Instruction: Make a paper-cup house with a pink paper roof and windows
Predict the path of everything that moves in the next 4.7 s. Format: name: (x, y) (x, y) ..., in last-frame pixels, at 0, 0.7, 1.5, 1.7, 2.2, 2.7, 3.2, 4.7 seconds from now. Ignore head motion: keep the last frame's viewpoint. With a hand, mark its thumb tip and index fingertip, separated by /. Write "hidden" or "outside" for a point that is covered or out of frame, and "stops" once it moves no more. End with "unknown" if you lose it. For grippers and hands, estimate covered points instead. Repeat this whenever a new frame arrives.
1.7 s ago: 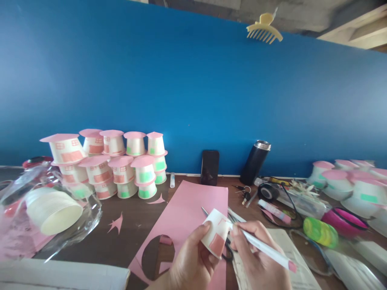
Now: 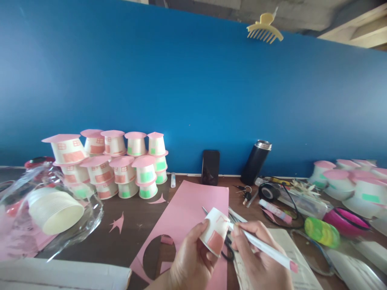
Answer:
right hand: (236, 229)/(236, 233) (235, 230)/(235, 233) (234, 232)/(234, 236) (234, 233)/(234, 236) (233, 235)/(233, 240) stops

